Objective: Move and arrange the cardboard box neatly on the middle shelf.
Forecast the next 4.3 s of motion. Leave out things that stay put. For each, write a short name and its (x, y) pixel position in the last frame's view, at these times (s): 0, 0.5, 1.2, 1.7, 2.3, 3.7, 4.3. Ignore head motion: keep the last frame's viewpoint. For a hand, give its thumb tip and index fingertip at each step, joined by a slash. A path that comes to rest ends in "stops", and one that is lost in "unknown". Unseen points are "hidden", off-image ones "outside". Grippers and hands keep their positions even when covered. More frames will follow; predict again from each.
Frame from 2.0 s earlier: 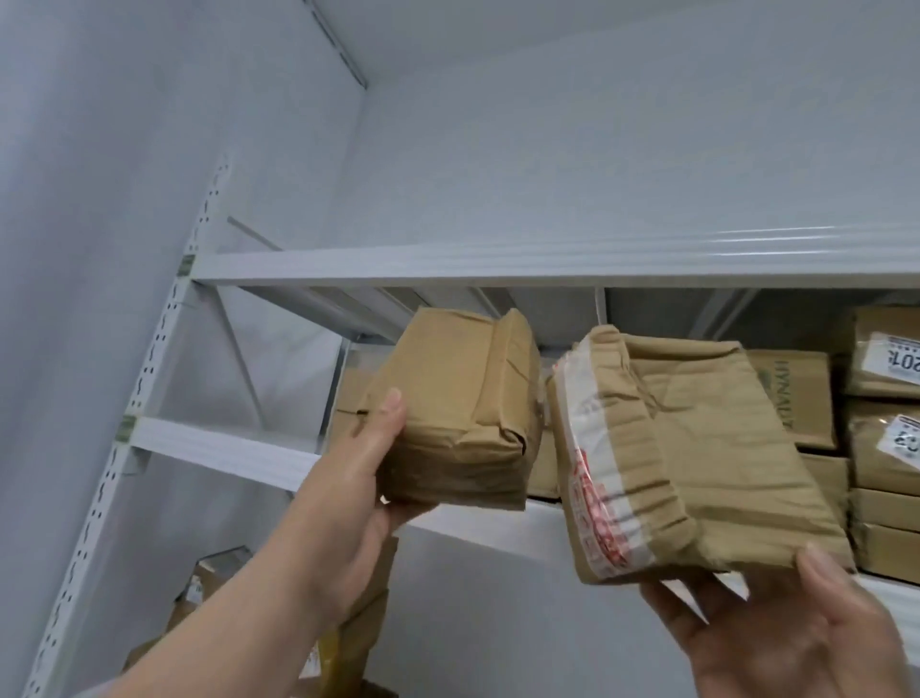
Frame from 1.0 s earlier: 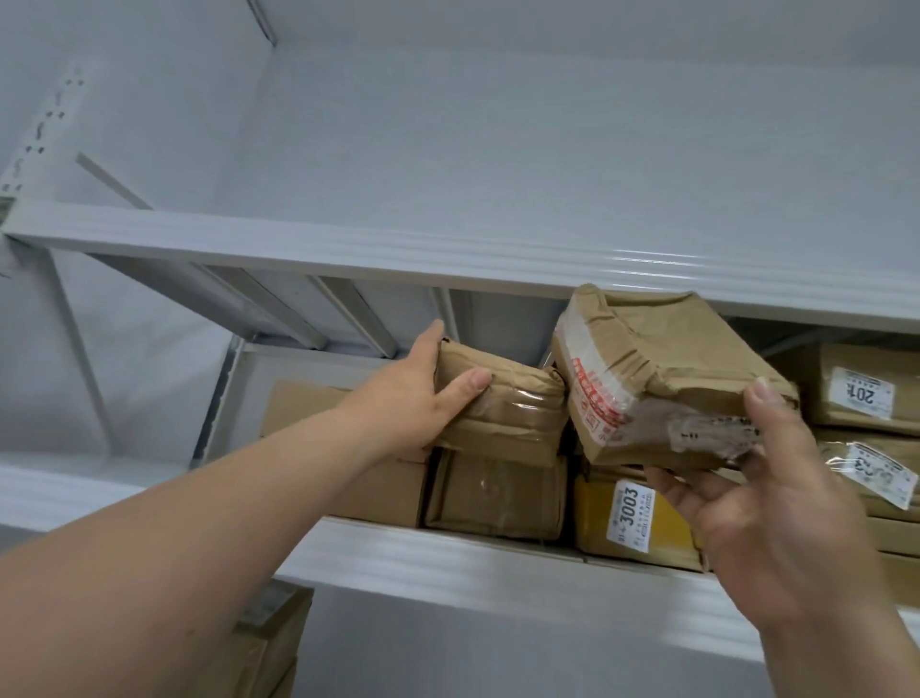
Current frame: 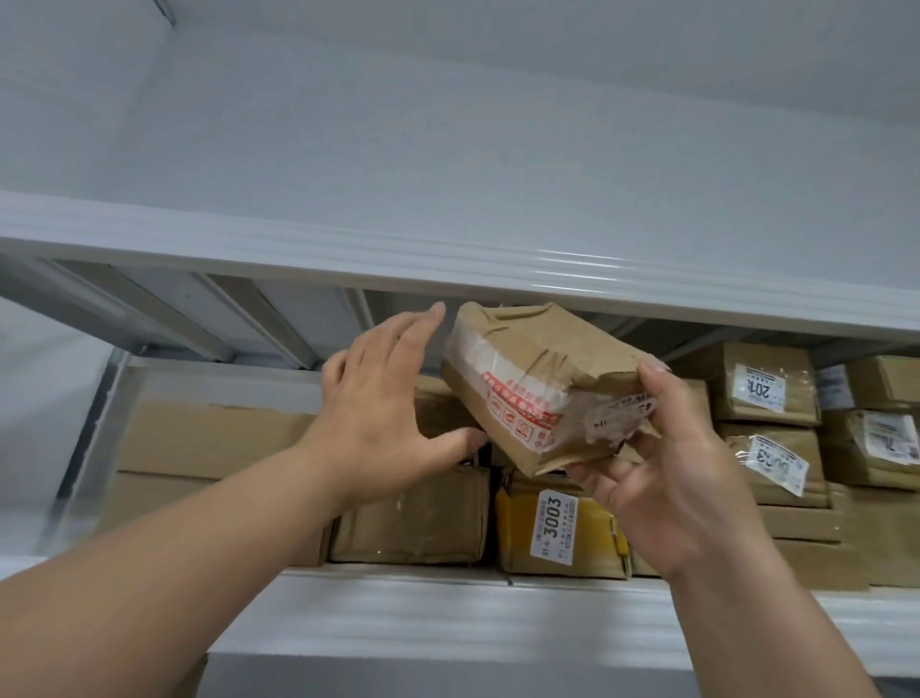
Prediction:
small taped brown box: (443, 410) (443, 410) (426, 413) (422, 419) (413, 424) (426, 436) hidden
crumpled box with red-and-white tape: (549, 386) (593, 350) (671, 298) (519, 329) (456, 351) (434, 354) hidden
left hand: (486, 429)/(446, 301) (540, 381)/(543, 297) (511, 395)/(491, 346) (450, 394)/(402, 362) (385, 383)/(375, 365) (456, 447)/(434, 393) outside
right hand: (635, 362)/(610, 363) (602, 426)/(680, 289) (656, 375)/(765, 290) (547, 404)/(601, 285) (484, 411)/(504, 301) (465, 498)/(478, 430) outside

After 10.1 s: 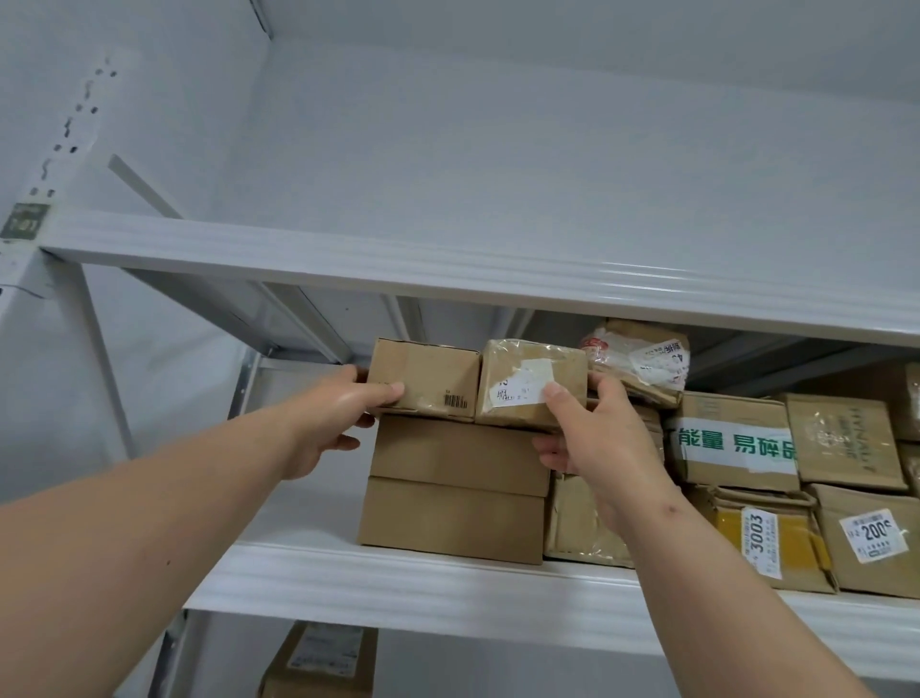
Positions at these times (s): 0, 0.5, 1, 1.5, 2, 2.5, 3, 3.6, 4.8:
left hand: (405, 385)/(393, 385) (398, 393)/(358, 376) (482, 593)/(457, 533) outside outside outside outside outside unknown
right hand: (551, 382)/(569, 369) (547, 400)/(580, 383) outside outside outside outside outside outside unknown

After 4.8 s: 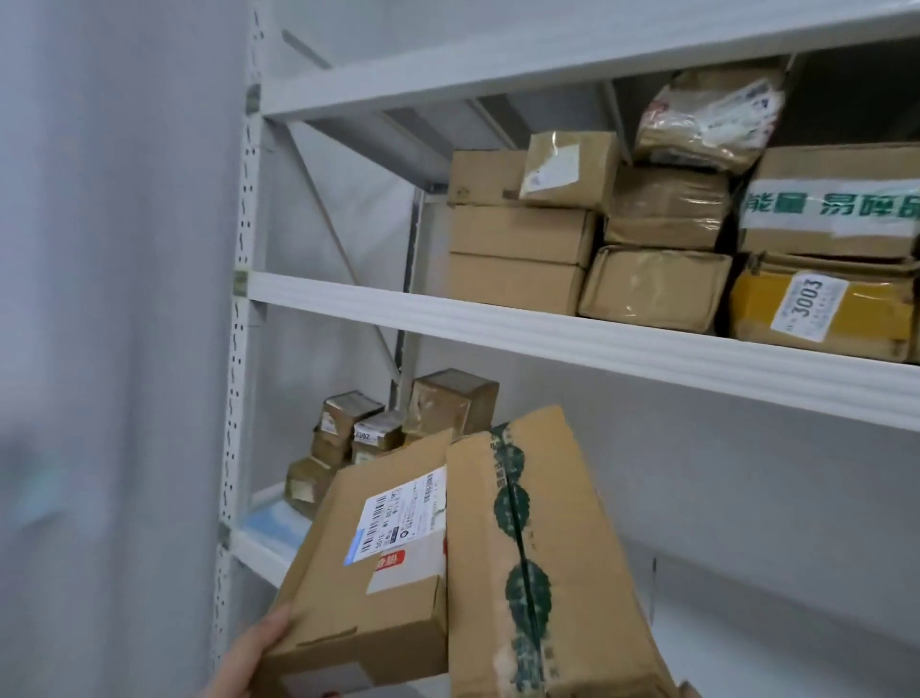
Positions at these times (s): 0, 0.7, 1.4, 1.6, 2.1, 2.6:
flat box with white label and red sticker: hidden hidden (290, 265) (297, 264) (299, 265) (316, 269)
box with green-patterned tape: hidden hidden (333, 222) (327, 224) (345, 221) (370, 249)

